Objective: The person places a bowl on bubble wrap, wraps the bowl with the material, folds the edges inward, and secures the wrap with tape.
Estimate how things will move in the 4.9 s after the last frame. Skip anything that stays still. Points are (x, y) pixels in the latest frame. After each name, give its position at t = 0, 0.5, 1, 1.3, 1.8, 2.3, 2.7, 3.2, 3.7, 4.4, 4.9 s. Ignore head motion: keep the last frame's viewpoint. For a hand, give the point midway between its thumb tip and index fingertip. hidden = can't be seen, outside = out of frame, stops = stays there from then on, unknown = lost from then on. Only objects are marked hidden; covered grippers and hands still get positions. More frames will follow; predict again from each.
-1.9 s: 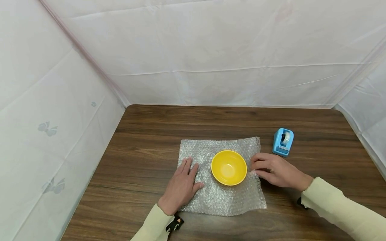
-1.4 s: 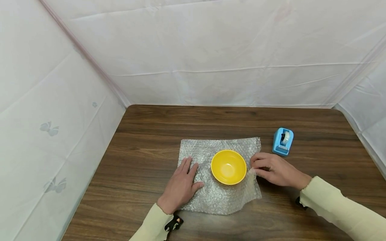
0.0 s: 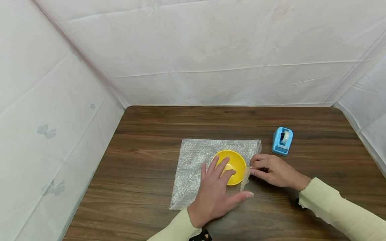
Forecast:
left hand: (238, 184) (231, 180) (221, 172) (219, 169) stops
right hand: (246, 175) (247, 176) (247, 177) (247, 177) (246, 178) (250, 160) (254, 146) (254, 146) (255, 144) (254, 143) (250, 145)

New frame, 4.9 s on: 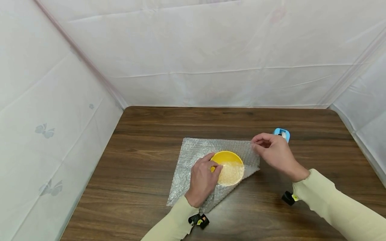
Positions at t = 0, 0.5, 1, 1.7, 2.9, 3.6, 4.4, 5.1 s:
yellow bowl: (227, 168) (227, 168) (227, 168) (227, 168) (222, 171) (226, 173) (222, 168) (219, 166)
bubble wrap sheet: (212, 172) (210, 172) (208, 172) (206, 171) (203, 173) (205, 174) (203, 172) (200, 170)
left hand: (216, 166) (216, 167) (216, 167) (215, 167) (215, 167) (214, 169) (210, 164) (209, 161)
right hand: (247, 145) (234, 153) (224, 160) (219, 164) (215, 174) (228, 154) (229, 156) (223, 159)

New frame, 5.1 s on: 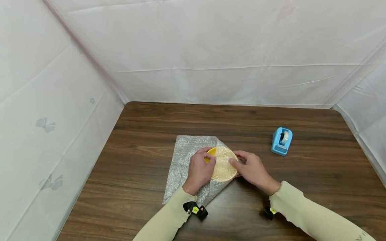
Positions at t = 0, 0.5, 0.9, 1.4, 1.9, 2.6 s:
left hand: (211, 160) (210, 159) (210, 157) (172, 138) (175, 139) (172, 132)

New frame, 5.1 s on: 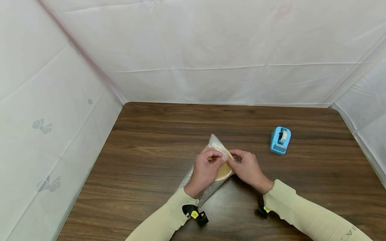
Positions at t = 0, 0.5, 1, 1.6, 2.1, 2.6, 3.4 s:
left hand: (222, 158) (225, 162) (225, 161) (231, 163) (233, 165) (232, 164) (228, 161)
right hand: (222, 156) (222, 157) (224, 158) (229, 160) stops

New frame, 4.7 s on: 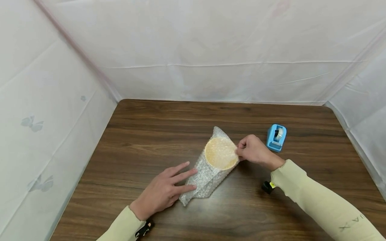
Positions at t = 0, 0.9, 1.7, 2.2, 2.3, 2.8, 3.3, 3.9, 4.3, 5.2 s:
yellow bowl: (221, 153) (220, 154) (219, 155) (218, 156) (217, 156) (215, 158) (213, 158) stops
bubble wrap sheet: (212, 166) (213, 164) (212, 166) (215, 163) (215, 163) (214, 162) (211, 159) stops
left hand: (184, 190) (188, 192) (189, 204) (202, 189) (204, 186) (210, 161) (210, 145) (205, 144) stops
right hand: (232, 154) (234, 155) (233, 154) (233, 156) (232, 156) (229, 158) (226, 158) (226, 158) (220, 154) (207, 176)

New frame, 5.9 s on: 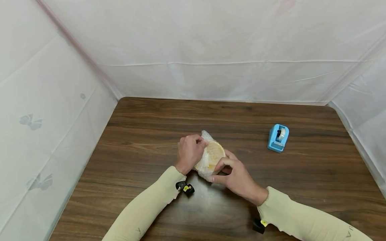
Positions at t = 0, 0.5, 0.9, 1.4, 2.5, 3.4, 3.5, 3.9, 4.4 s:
left hand: (202, 143) (202, 143) (202, 143) (202, 144) (202, 144) (199, 146) (198, 148) (198, 161) (197, 169)
right hand: (207, 178) (208, 177) (206, 180) (216, 174) (214, 171) (215, 169) (215, 169) (215, 167) (217, 165)

